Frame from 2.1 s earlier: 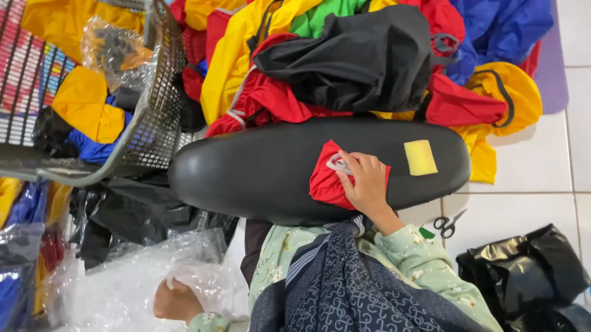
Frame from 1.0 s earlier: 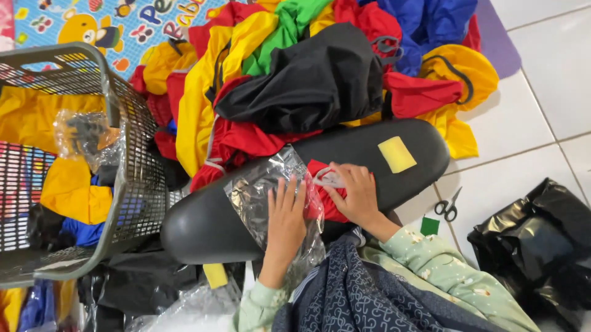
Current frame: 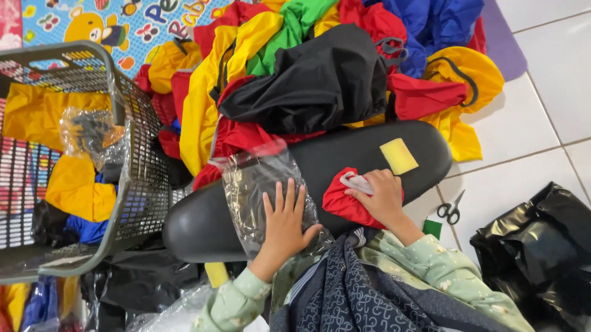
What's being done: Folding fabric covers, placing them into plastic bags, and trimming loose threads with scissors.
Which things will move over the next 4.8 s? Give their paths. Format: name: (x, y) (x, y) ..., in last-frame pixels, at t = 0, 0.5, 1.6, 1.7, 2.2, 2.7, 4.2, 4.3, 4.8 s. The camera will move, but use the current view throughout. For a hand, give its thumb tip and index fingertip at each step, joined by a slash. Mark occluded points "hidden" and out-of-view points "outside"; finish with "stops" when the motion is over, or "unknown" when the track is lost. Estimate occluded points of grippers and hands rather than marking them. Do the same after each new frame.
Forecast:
red fabric cover: (355, 197) (356, 197) (344, 174) (327, 176) (328, 215) (319, 238) (320, 218) (318, 219) (296, 205)
clear plastic bag: (268, 198) (278, 206) (244, 219) (243, 220) (258, 215) (250, 220) (280, 183) (281, 185) (275, 187)
left hand: (323, 228)/(303, 188) (277, 243)/(275, 208) (292, 209)/(286, 193) (294, 206)/(289, 189) (315, 207)/(309, 189) (308, 203)/(307, 194) (320, 232)/(314, 218) (314, 238)/(305, 227) (297, 233)/(293, 223)
right hand: (347, 193)/(363, 182) (347, 187)/(363, 178) (364, 170)/(368, 155) (345, 177)/(360, 154) (329, 221)/(334, 190) (318, 218)/(310, 211) (337, 218)/(335, 197) (337, 233)/(343, 210) (311, 217)/(304, 211)

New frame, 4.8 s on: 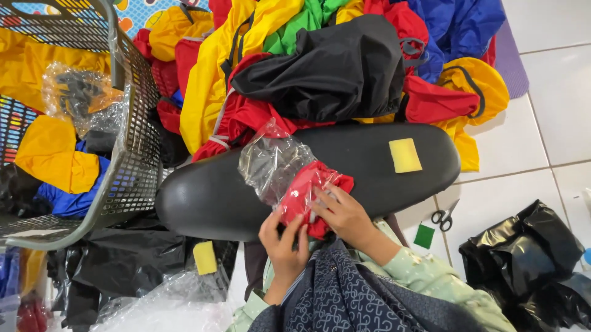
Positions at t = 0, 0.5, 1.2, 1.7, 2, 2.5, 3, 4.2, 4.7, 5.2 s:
red fabric cover: (314, 196) (310, 204) (278, 190) (262, 172) (263, 174) (266, 188) (283, 201) (286, 199) (297, 196) (284, 194)
clear plastic bag: (284, 175) (287, 179) (282, 187) (283, 191) (280, 193) (274, 201) (284, 211) (285, 197) (282, 190) (279, 176)
left hand: (303, 225)/(301, 215) (306, 243)/(305, 243) (317, 260)/(308, 263) (300, 268)/(293, 271) (255, 230)/(256, 219) (252, 241)/(255, 240) (278, 249)/(282, 234) (307, 229)/(300, 223) (299, 198)/(293, 191) (293, 203)/(290, 172)
right hand: (319, 210)/(312, 203) (319, 232)/(307, 215) (300, 213)/(280, 200) (302, 220)/(282, 204) (361, 214)/(357, 211) (331, 198)/(328, 196) (337, 231)/(324, 220) (322, 187)/(323, 188) (320, 182)/(323, 190) (288, 222)/(279, 189)

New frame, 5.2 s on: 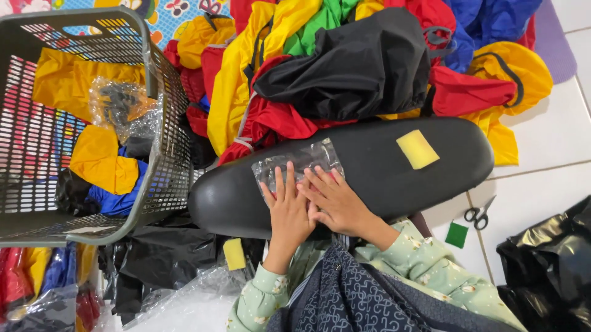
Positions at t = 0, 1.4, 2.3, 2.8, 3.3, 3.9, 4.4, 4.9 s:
red fabric cover: (305, 192) (338, 167) (347, 188) (350, 187) (346, 180) (343, 179) (342, 191) (345, 194)
clear plastic bag: (299, 173) (336, 178) (344, 189) (345, 189) (344, 180) (343, 179) (340, 191) (343, 195)
left hand: (314, 200)/(310, 170) (298, 195)/(300, 182) (319, 203)/(320, 208) (360, 201)/(369, 179) (344, 189)/(344, 166) (345, 186)/(340, 161) (295, 217)/(296, 207) (206, 253)/(186, 249)
right hand: (309, 219)/(300, 187) (362, 180)/(373, 165) (367, 197)/(380, 205) (372, 191)/(380, 192) (342, 190)/(343, 161) (341, 191)/(343, 163) (345, 200)/(350, 191) (350, 198)/(351, 191)

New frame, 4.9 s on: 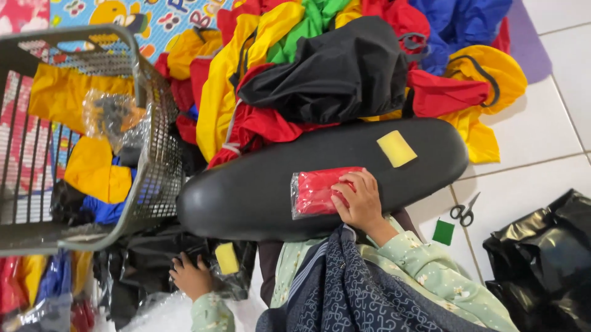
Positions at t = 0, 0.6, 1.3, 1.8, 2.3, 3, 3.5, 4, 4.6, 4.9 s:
red fabric cover: (329, 191) (326, 189) (339, 191) (347, 191) (425, 166) (367, 188) (370, 184) (367, 190) (354, 168) (345, 165)
clear plastic bag: (327, 192) (324, 190) (338, 191) (347, 191) (425, 164) (367, 187) (370, 184) (367, 189) (355, 167) (346, 164)
black plastic mailer bag: (157, 260) (143, 261) (289, 178) (287, 182) (300, 168) (307, 161) (318, 156) (309, 163) (295, 159) (288, 157)
left hand: (200, 257)/(181, 253) (143, 281)/(143, 278) (299, 193)/(295, 186) (307, 239)/(305, 208) (316, 194)/(318, 189) (340, 210)/(353, 179) (335, 212)/(351, 185) (340, 205)/(353, 189) (327, 201)/(339, 181) (319, 202)/(333, 179)
right hand: (334, 194)/(335, 188) (334, 193)/(334, 187) (328, 202)/(334, 167) (346, 209)/(340, 173) (421, 172)/(462, 140) (369, 191)/(378, 156) (372, 182)/(385, 183) (367, 196)/(369, 194) (340, 202)/(336, 195) (330, 197)/(332, 196)

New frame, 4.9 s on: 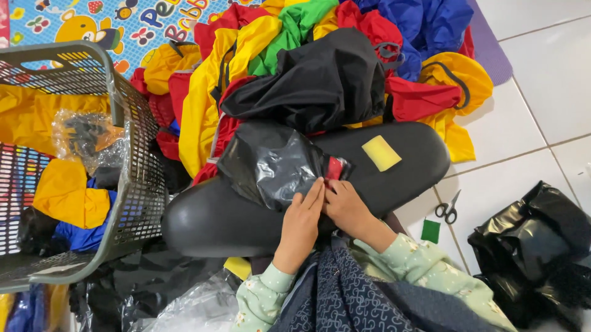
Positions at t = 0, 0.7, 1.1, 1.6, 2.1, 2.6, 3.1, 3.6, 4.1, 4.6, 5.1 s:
red fabric cover: (333, 172) (343, 199) hidden hidden hidden hidden hidden hidden hidden hidden hidden
clear plastic bag: (334, 171) (345, 198) hidden hidden hidden hidden hidden hidden hidden hidden hidden
black plastic mailer bag: (277, 168) (290, 180) (286, 180) (301, 182) (293, 185) (312, 195) (310, 195) (313, 202) (306, 204) (300, 191) (300, 173)
left hand: (311, 210)/(323, 186) (323, 249)/(327, 238) (324, 242)/(324, 240) (330, 257)/(329, 255) (329, 257)/(327, 258) (306, 265)/(303, 248) (280, 206)/(292, 192) (284, 230)/(295, 222) (269, 214)/(278, 221) (322, 213)/(327, 200) (317, 201)/(309, 174)
right hand: (320, 204)/(322, 203) (319, 221)/(315, 222) (319, 209)/(323, 218) (318, 215)/(314, 219) (322, 223)/(307, 220) (345, 254)/(319, 243) (344, 183)/(331, 172) (351, 205)/(337, 206) (341, 184)/(340, 193) (337, 180)/(342, 190) (309, 204)/(302, 178)

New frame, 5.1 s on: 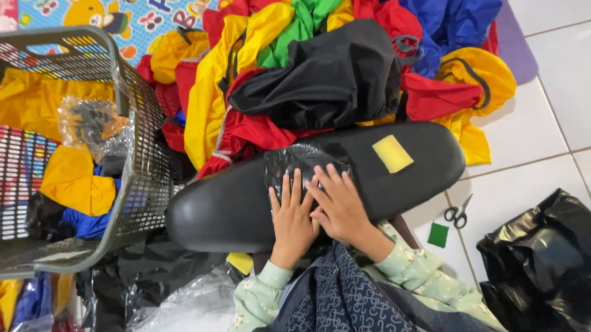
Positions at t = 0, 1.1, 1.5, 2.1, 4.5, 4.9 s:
black plastic mailer bag: (307, 173) (311, 179) (317, 194) (316, 189) hidden hidden
left hand: (323, 203)/(315, 175) (292, 196)/(253, 170) (297, 220)/(306, 212) (297, 208)/(277, 184) unknown
right hand: (314, 208)/(308, 180) (340, 185)/(373, 143) (349, 207)/(343, 208) (350, 192)/(359, 199) (495, 138)/(511, 126) (432, 100)/(443, 81)

